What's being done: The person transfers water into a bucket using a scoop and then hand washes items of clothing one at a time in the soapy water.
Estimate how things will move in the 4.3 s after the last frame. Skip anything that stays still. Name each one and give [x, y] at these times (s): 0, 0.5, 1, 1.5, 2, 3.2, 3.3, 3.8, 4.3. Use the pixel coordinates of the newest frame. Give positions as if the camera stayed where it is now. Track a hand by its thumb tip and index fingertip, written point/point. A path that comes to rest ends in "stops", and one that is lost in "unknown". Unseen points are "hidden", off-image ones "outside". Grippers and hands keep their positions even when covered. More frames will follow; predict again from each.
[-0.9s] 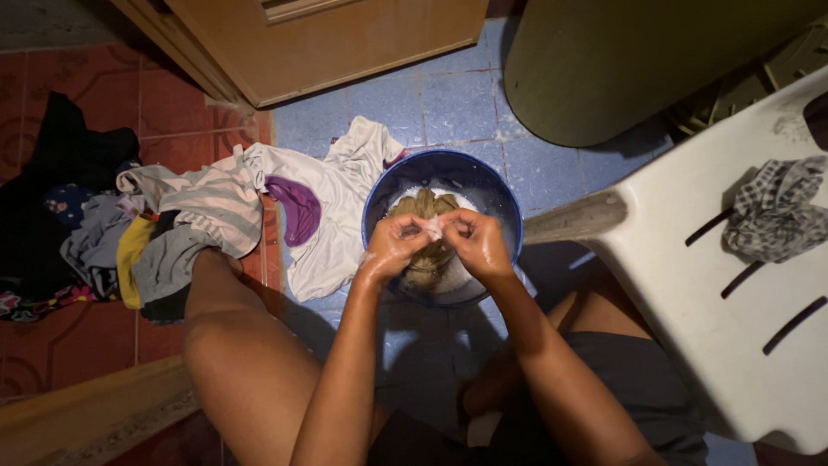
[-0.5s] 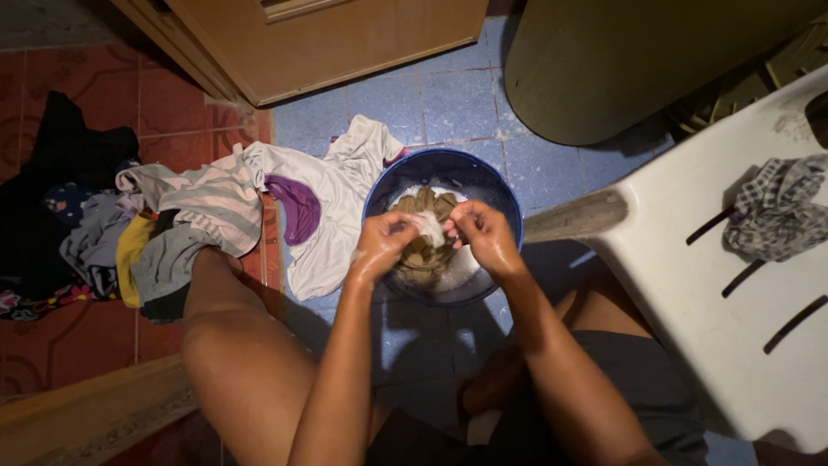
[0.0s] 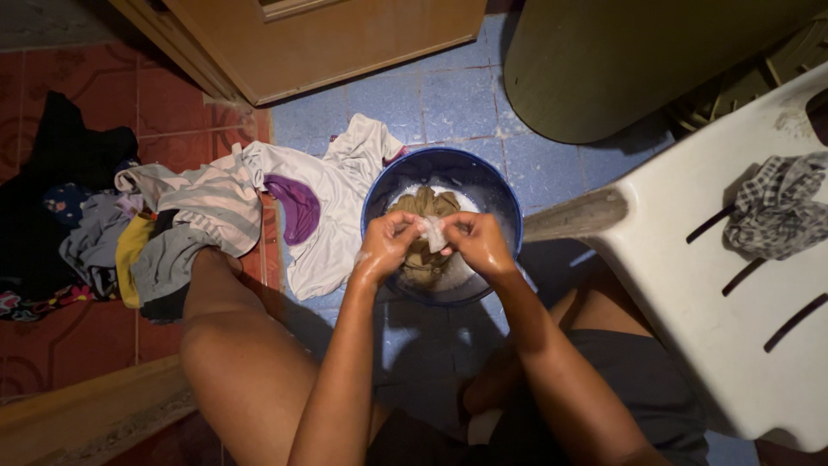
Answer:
small crumpled clear plastic bag: [433, 233] [433, 230] [438, 227] [431, 239] [436, 232] [439, 234] [437, 232] [606, 98] [764, 150]
left hand: [423, 226]/[423, 224] [416, 219]/[418, 222] [418, 223]/[419, 223] [419, 224]/[421, 225] [435, 243]/[435, 225] [421, 229]/[420, 225] [424, 226]/[421, 218] [436, 230]/[431, 211] [418, 234]/[412, 221]
right hand: [445, 226]/[439, 226] [447, 230]/[440, 233] [454, 220]/[447, 220] [440, 238]/[438, 230] [449, 228]/[445, 236] [442, 235]/[445, 223] [442, 230]/[442, 226] [622, 118]/[630, 91] [602, 169]/[624, 145]

